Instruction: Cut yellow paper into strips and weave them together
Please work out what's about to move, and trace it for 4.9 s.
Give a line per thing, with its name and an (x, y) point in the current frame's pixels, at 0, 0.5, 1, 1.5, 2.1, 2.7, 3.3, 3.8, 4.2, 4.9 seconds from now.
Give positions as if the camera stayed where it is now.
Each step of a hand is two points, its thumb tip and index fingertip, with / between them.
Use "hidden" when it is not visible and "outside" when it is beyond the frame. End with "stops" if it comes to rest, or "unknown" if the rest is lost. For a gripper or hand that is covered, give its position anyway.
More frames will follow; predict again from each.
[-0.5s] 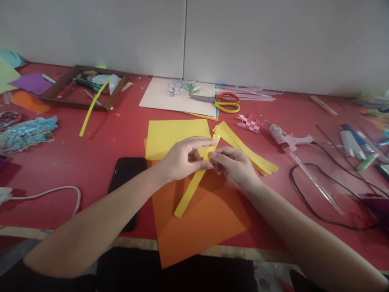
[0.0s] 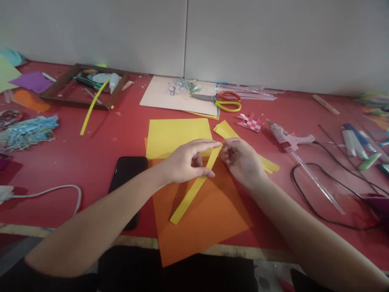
yellow paper strip: (198, 182) (223, 173) (225, 187) (226, 193) (224, 180) (218, 167) (204, 147) (170, 123) (204, 160) (210, 154)
left hand: (215, 176)/(224, 144) (214, 154)/(218, 133) (210, 158)/(208, 157) (211, 163)/(210, 162) (211, 153)/(208, 153) (206, 138)/(194, 123) (211, 143)/(202, 146) (167, 108)/(163, 125) (210, 146)/(201, 148) (195, 134)/(196, 115)
right hand: (227, 141)/(229, 145) (222, 143)/(222, 147) (213, 155)/(215, 157) (212, 160)/(214, 161) (214, 156)/(217, 159) (215, 156)/(217, 159) (213, 156)/(216, 158) (219, 156)/(220, 156) (219, 147)/(218, 151) (213, 153)/(212, 154)

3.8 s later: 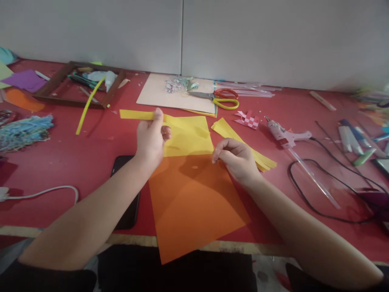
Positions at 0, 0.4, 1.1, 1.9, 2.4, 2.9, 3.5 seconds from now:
yellow paper strip: (167, 121) (202, 158) (207, 151) (220, 165) (222, 163) (209, 187) (209, 192)
left hand: (164, 106)/(160, 123) (208, 143)/(199, 145) (192, 132)/(193, 112) (200, 156)/(198, 162) (203, 134)/(203, 141) (212, 163)/(205, 161) (207, 154)/(204, 159)
right hand: (217, 153)/(217, 153) (217, 144)/(215, 148) (210, 150)/(209, 151) (209, 159)/(209, 157) (211, 151)/(213, 155) (209, 152)/(211, 155) (208, 153)/(210, 156)

